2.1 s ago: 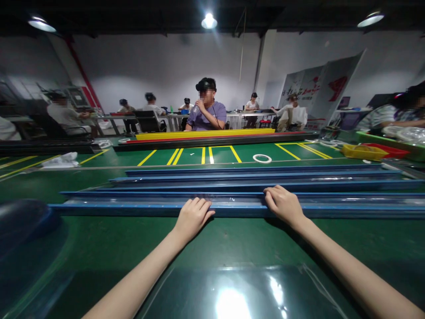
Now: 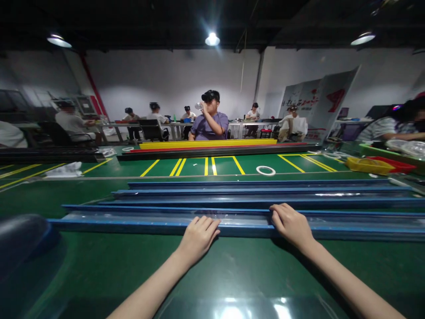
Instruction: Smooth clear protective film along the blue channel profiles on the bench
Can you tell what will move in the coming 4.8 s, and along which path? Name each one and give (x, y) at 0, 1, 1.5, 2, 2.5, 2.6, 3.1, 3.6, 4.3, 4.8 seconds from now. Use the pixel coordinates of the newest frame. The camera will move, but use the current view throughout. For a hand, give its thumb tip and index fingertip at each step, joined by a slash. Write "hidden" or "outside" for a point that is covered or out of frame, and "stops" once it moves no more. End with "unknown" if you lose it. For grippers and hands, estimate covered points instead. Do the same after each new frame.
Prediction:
left hand: (217, 229)/(219, 222) (217, 227)/(217, 225) (216, 227)/(216, 225) (215, 227)/(215, 227) (217, 229)/(218, 222) (217, 229)/(217, 221) (217, 229)/(211, 220) (217, 228)/(210, 220) (217, 227)/(208, 225) (217, 227)/(207, 226)
right hand: (273, 211)/(269, 211) (272, 211)/(269, 211) (273, 211)/(269, 210) (272, 211)/(270, 210) (272, 211)/(270, 210) (272, 210)/(270, 210) (283, 209)/(280, 209) (293, 209)/(290, 208) stops

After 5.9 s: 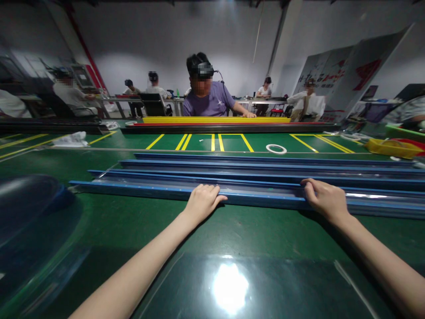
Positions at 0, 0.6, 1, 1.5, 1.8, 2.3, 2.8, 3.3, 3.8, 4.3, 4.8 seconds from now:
left hand: (227, 197)/(216, 197) (227, 198)/(217, 195) (226, 197)/(215, 193) (224, 195)/(214, 195) (222, 193)/(215, 196) (219, 191)/(214, 195) (216, 190)/(214, 193) (225, 200)/(220, 192) stops
right hand: (307, 185)/(303, 185) (305, 185)/(302, 185) (300, 185)/(299, 186) (255, 178)/(256, 182) (235, 175)/(236, 181) (235, 175)/(239, 183) (244, 176)/(250, 184) (264, 176)/(270, 186) stops

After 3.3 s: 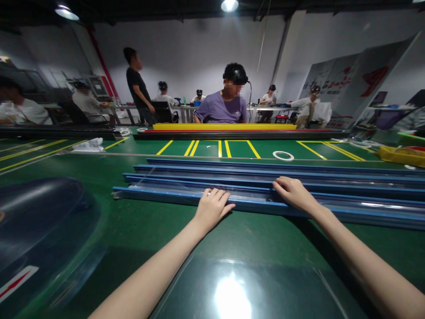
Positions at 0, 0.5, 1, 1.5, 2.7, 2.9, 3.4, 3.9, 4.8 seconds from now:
left hand: (234, 205)/(229, 197) (234, 205)/(226, 203) (234, 203)/(224, 204) (234, 205)/(226, 202) (233, 201)/(225, 201) (233, 202)/(224, 200) (233, 204)/(225, 199) (233, 205)/(220, 203) (233, 205)/(219, 201)
right hand: (273, 183)/(279, 193) (272, 185)/(277, 193) (273, 185)/(277, 193) (272, 185)/(277, 193) (273, 185)/(277, 193) (273, 185)/(277, 193) (276, 185)/(282, 195) (291, 184)/(294, 194) (287, 187)/(298, 195)

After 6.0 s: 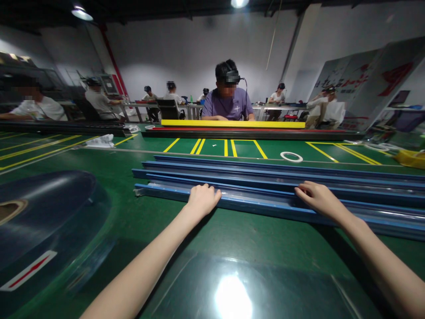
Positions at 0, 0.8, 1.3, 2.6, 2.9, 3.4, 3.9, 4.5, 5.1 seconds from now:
blue channel profile with clear film: (282, 206) (283, 207) (282, 207) (281, 206) (277, 205) (273, 206) (270, 210) (265, 210) (269, 209)
left hand: (218, 191)/(211, 194) (219, 191)/(209, 194) (218, 192)/(211, 197) (209, 198)/(203, 190) (210, 198)/(203, 192) (207, 195)/(202, 196) (201, 191)/(197, 196) (175, 186)/(175, 196) (177, 180)/(174, 178)
right hand: (294, 189)/(305, 199) (294, 190)/(304, 199) (294, 190)/(305, 199) (293, 190)/(301, 199) (259, 191)/(259, 190) (222, 203)/(223, 183) (232, 210)/(230, 188) (236, 211)/(233, 190) (281, 207)/(278, 200)

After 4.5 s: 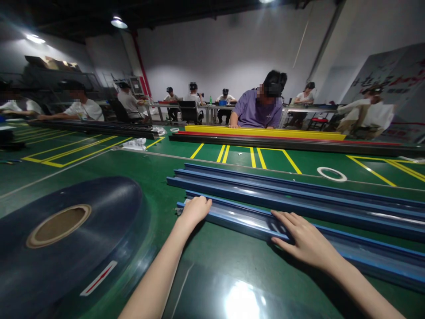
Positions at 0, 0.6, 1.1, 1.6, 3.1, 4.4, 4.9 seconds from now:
blue channel profile with clear film: (311, 241) (318, 242) (320, 243) (326, 240) (317, 213) (334, 214) (334, 214)
blue channel profile with clear film: (309, 192) (309, 192) (309, 192) (309, 192) (309, 192) (316, 182) (314, 182)
left hand: (209, 200)/(207, 209) (213, 196)/(208, 192) (276, 225)/(265, 211) (256, 214)/(252, 207) (220, 188)/(218, 182) (267, 177)/(264, 170) (273, 177)/(264, 170)
right hand: (275, 237)/(271, 211) (331, 241)/(325, 230) (353, 243)/(352, 237) (335, 233)/(335, 231) (285, 201)/(287, 199) (293, 179)/(292, 174) (288, 179)/(291, 177)

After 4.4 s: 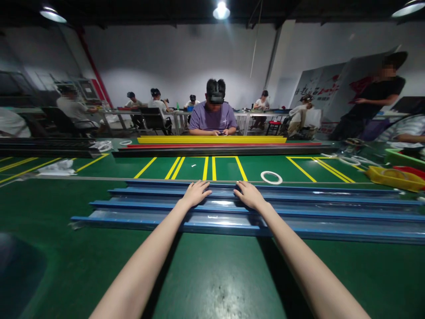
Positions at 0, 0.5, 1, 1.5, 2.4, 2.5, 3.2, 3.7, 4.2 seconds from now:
blue channel profile with clear film: (256, 189) (255, 189) (252, 186) (251, 175) (253, 240) (252, 242) (248, 238) (246, 235) (229, 239)
left hand: (211, 191)/(210, 183) (216, 191)/(211, 183) (216, 187)/(211, 175) (213, 180)/(205, 160) (208, 254)/(200, 223) (208, 256)/(200, 225) (204, 248)/(197, 219) (202, 242)/(196, 215) (179, 246)/(179, 219)
right hand: (235, 190)/(236, 184) (230, 191)/(236, 186) (233, 188)/(243, 181) (235, 182)/(248, 170) (234, 253)/(250, 234) (233, 255)/(248, 235) (228, 246)/(243, 230) (224, 242)/(239, 224) (204, 246)/(218, 227)

